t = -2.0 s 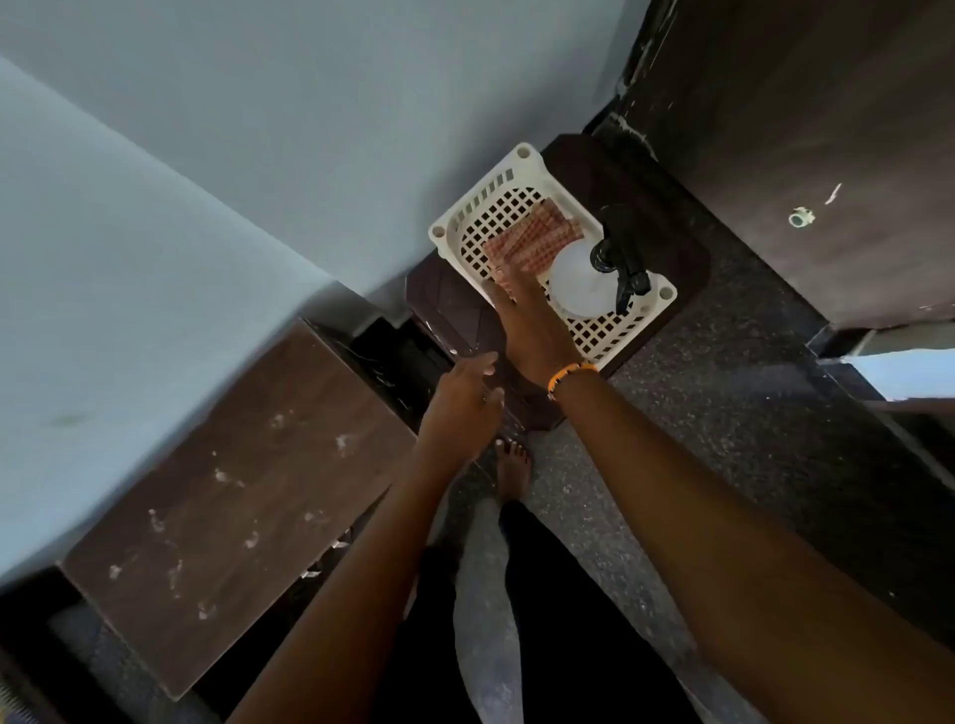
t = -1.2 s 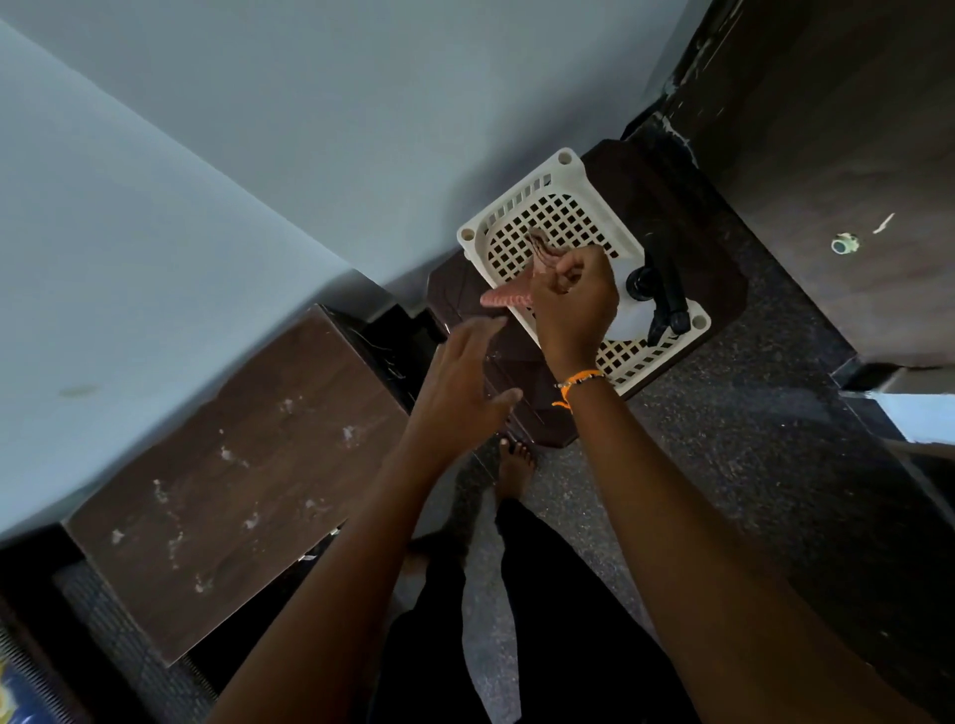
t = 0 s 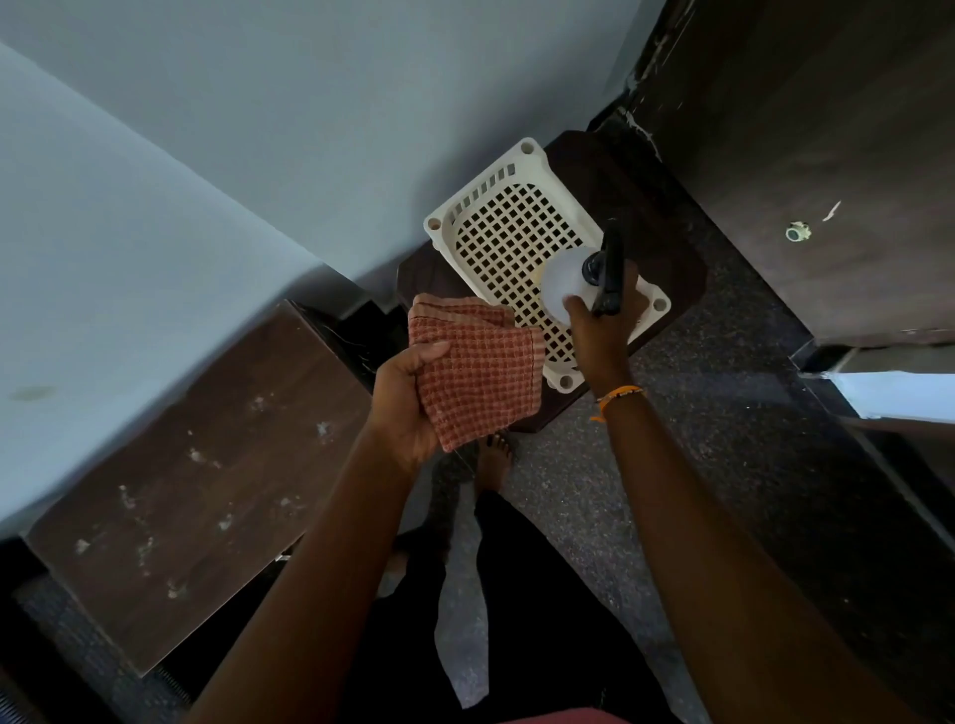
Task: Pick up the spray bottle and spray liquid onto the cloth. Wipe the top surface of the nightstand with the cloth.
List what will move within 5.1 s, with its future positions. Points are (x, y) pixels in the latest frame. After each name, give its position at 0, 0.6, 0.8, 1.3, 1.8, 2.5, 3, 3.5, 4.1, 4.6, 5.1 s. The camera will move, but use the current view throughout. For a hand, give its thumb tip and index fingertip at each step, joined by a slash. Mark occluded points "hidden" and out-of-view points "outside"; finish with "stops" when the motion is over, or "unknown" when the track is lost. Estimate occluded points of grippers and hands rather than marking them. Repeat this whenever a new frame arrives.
red checkered cloth: (477, 370) (471, 365) (469, 362) (449, 366) (435, 369) (335, 325) (319, 329) (334, 337) (395, 363) (373, 407) (228, 585)
white spray bottle with black trigger: (580, 281) (571, 289) (567, 290) (551, 291) (555, 289) (461, 433) (462, 443) (485, 393) (507, 221) stops
left hand: (456, 350)/(484, 331) (437, 340)/(464, 330) (433, 337)/(462, 328) (414, 342)/(442, 331) (392, 340)/(424, 338) (291, 304)/(344, 286) (269, 308)/(325, 288) (283, 316)/(331, 294) (364, 332)/(400, 333) (360, 403)/(379, 378) (223, 587)/(233, 557)
right hand: (562, 299)/(599, 263) (577, 328)/(574, 260) (565, 296)/(578, 267) (538, 299)/(572, 269) (521, 267)/(548, 245) (419, 424)/(417, 393) (410, 440)/(414, 407) (438, 381)/(443, 339) (469, 207)/(491, 165) (457, 351)/(446, 363) (227, 544)/(233, 503)

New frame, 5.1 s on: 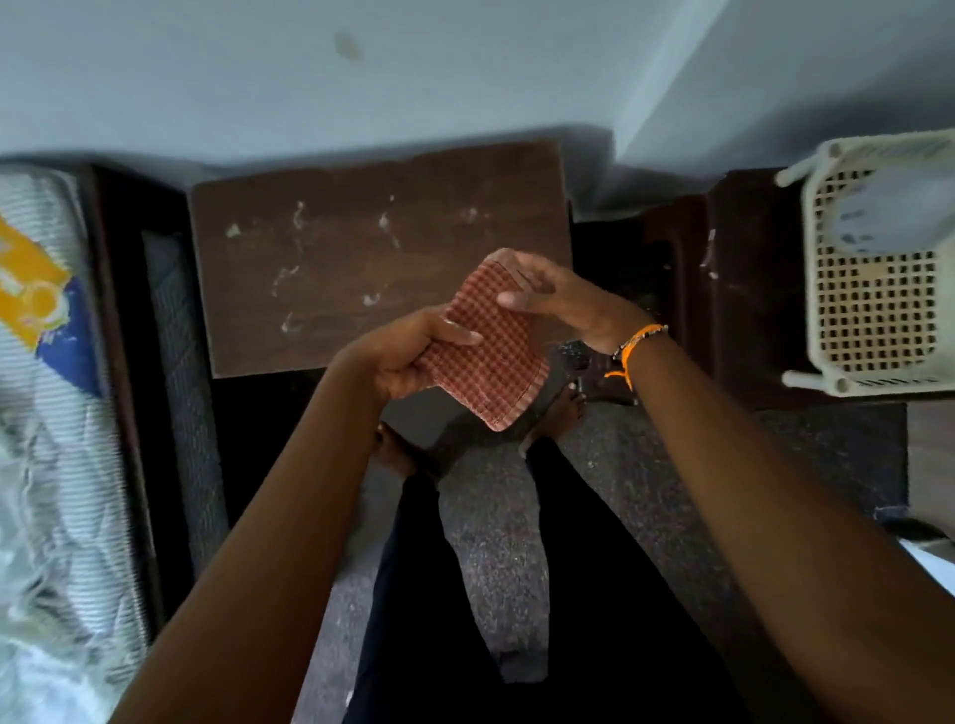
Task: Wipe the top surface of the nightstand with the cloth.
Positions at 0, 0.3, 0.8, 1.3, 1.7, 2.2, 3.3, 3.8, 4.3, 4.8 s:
red checkered cloth: (489, 343) (361, 349) (318, 313) (292, 317) (226, 338) (301, 340) (246, 257) (238, 190) (387, 196) (401, 284)
left hand: (485, 342)/(500, 322) (322, 365)/(345, 346) (255, 385)/(257, 371) (226, 400)/(205, 363) (217, 409)/(185, 370) (231, 396)/(215, 356) (266, 381)/(239, 320) (273, 378)/(261, 320) (319, 380)/(306, 306) (317, 392)/(294, 326)
right hand: (493, 307)/(492, 278) (374, 340)/(369, 321) (319, 353)/(324, 333) (271, 342)/(280, 302) (225, 369)/(217, 330) (278, 363)/(289, 324) (235, 291)/(219, 255) (224, 215)/(211, 175) (368, 213)/(377, 171) (377, 295)/(392, 257)

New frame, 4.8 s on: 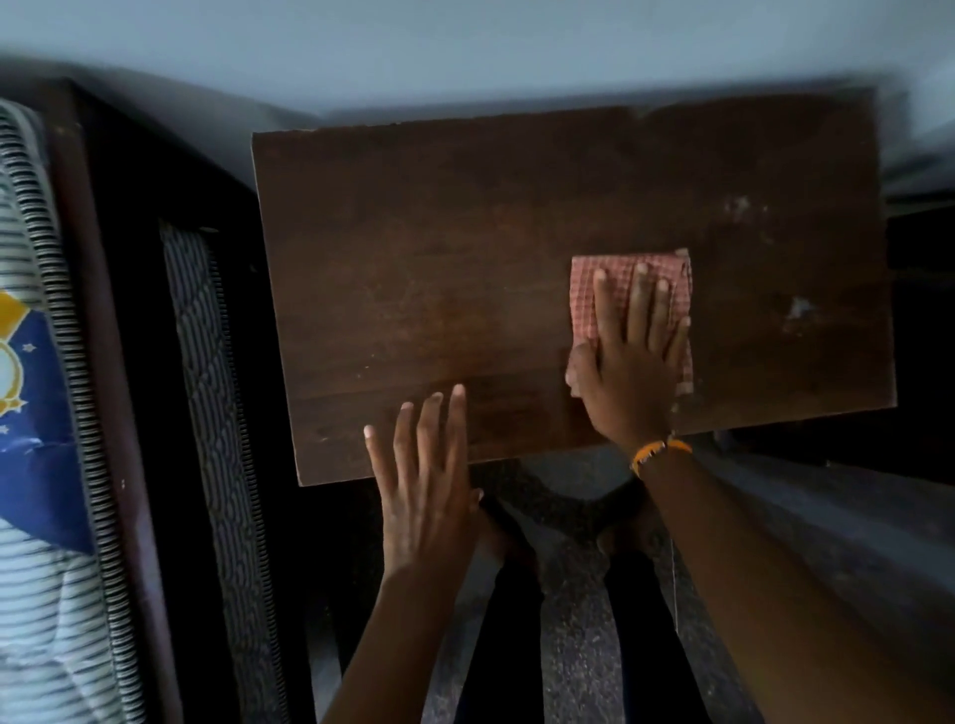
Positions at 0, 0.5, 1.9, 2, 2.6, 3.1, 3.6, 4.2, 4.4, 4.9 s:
red checkered cloth: (631, 321) (448, 406) (839, 379) (861, 384) (713, 350) (862, 357) (697, 239) (846, 255) (748, 227) (648, 141)
left hand: (479, 504)/(447, 395) (449, 575)/(414, 496) (626, 513)/(629, 441) (624, 517)/(629, 438) (676, 528)/(656, 430) (674, 475)/(663, 393) (680, 493)/(657, 393) (635, 417)/(625, 325) (632, 388)/(623, 333) (656, 404)/(647, 329)
right hand: (586, 339)/(605, 274) (432, 463)/(402, 403) (807, 405)/(810, 351) (820, 401)/(836, 347) (688, 389)/(669, 336) (812, 355)/(847, 318) (659, 285)/(654, 219) (779, 267)/(827, 212) (694, 262)/(709, 194) (620, 189)/(602, 117)

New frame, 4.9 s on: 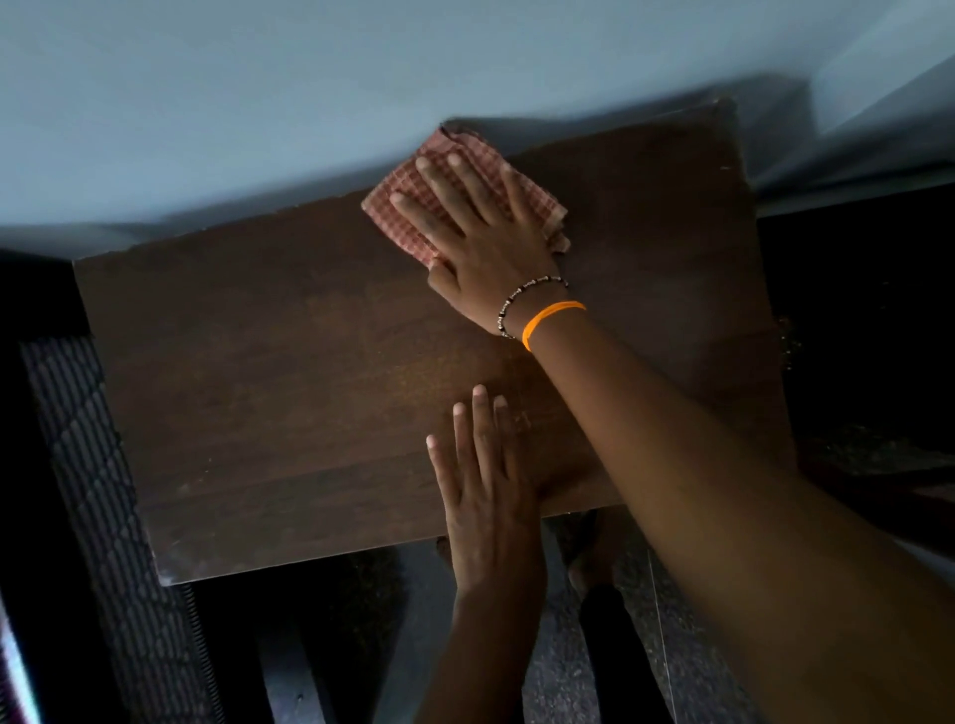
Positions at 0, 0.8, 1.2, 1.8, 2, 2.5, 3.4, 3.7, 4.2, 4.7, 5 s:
red checkered cloth: (460, 209) (730, 230) (762, 407) (738, 437) (673, 445) (392, 497) (358, 528) (297, 542) (177, 565) (308, 548) (229, 548)
left hand: (497, 492)/(482, 411) (532, 514)/(527, 446) (549, 546)/(532, 443) (545, 524)/(520, 444) (505, 577)/(447, 506) (284, 622)/(185, 591) (229, 633)/(147, 583) (231, 630)/(161, 571) (239, 607)/(198, 567) (216, 565)/(202, 553) (201, 572)/(197, 564)
right hand: (439, 263)/(401, 193) (679, 272)/(688, 188) (710, 439)/(725, 365) (670, 450)/(684, 388) (608, 463)/(620, 402) (347, 531)/(340, 474) (363, 548)/(310, 522) (291, 555)/(249, 536) (175, 579)/(131, 576) (316, 534)/(267, 553) (240, 544)/(192, 560)

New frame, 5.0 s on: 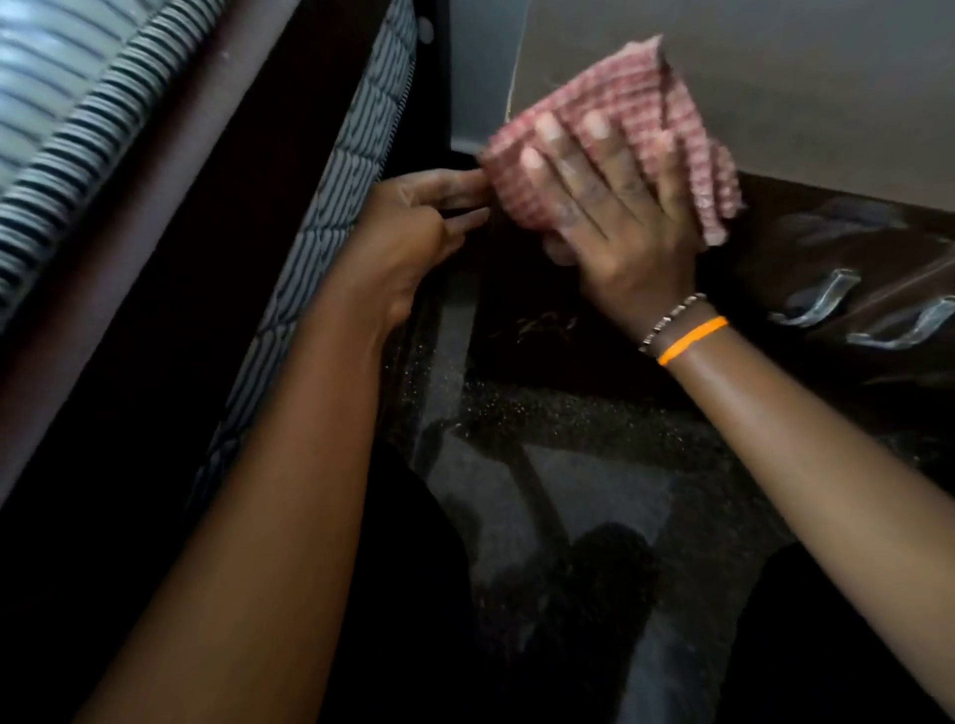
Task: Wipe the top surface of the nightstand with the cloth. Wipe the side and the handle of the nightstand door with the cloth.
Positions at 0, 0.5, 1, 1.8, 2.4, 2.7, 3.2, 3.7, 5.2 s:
red checkered cloth: (609, 149) (534, 306) (576, 191) (503, 360) (625, 378) (614, 333) (681, 328) (653, 336) (876, 252)
left hand: (438, 253)/(499, 191) (438, 279)/(477, 244) (422, 273)/(487, 235) (457, 342)/(459, 340) (464, 348)/(471, 346) (465, 352)/(482, 343) (495, 372)/(488, 334) (554, 321)/(568, 235) (685, 315)/(760, 257)
right hand: (560, 206)/(546, 140) (527, 339)/(501, 315) (565, 257)/(521, 196) (488, 384)/(466, 369) (631, 408)/(606, 394) (600, 375)/(565, 348) (623, 336)/(703, 321) (637, 309)/(697, 330) (867, 283)/(923, 256)

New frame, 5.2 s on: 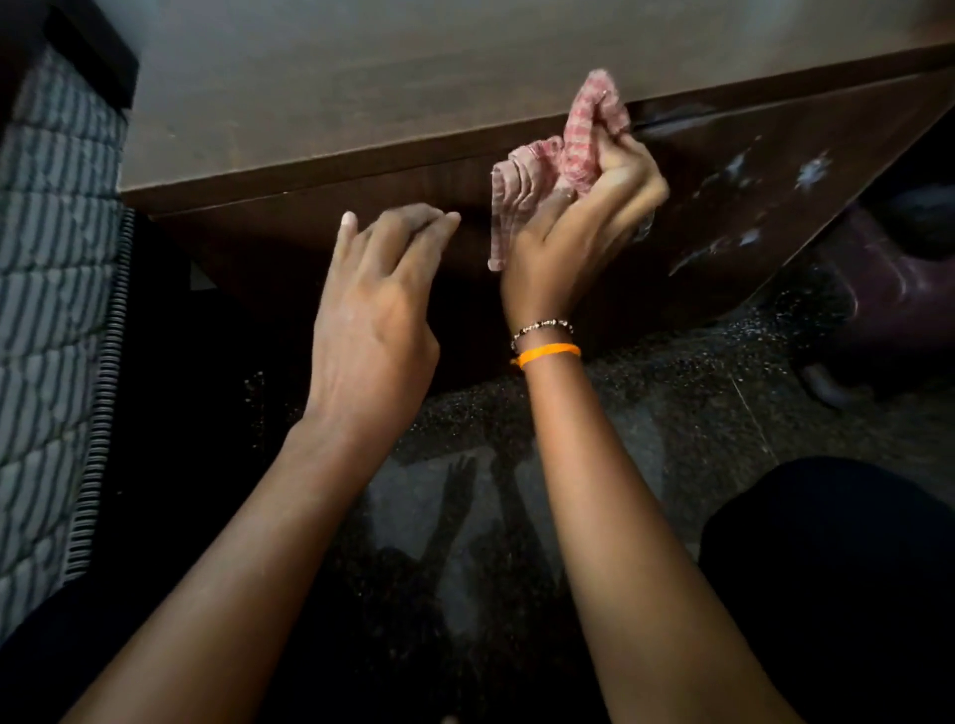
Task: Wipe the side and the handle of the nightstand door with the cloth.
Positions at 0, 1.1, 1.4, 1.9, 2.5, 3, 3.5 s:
red checkered cloth: (555, 167) (559, 271) (488, 320) (479, 254) (481, 265) (544, 227) (524, 227)
left hand: (391, 296)/(439, 215) (447, 327)/(446, 215) (423, 307)/(437, 218) (424, 317)/(426, 256) (411, 296)/(420, 229) (423, 318)/(449, 241) (411, 315)/(436, 233)
right hand: (564, 196)/(591, 155) (580, 287)/(566, 246) (498, 315)/(512, 284) (493, 260)/(531, 229) (498, 261)/(540, 242) (542, 266)/(547, 213) (551, 225)/(573, 203)

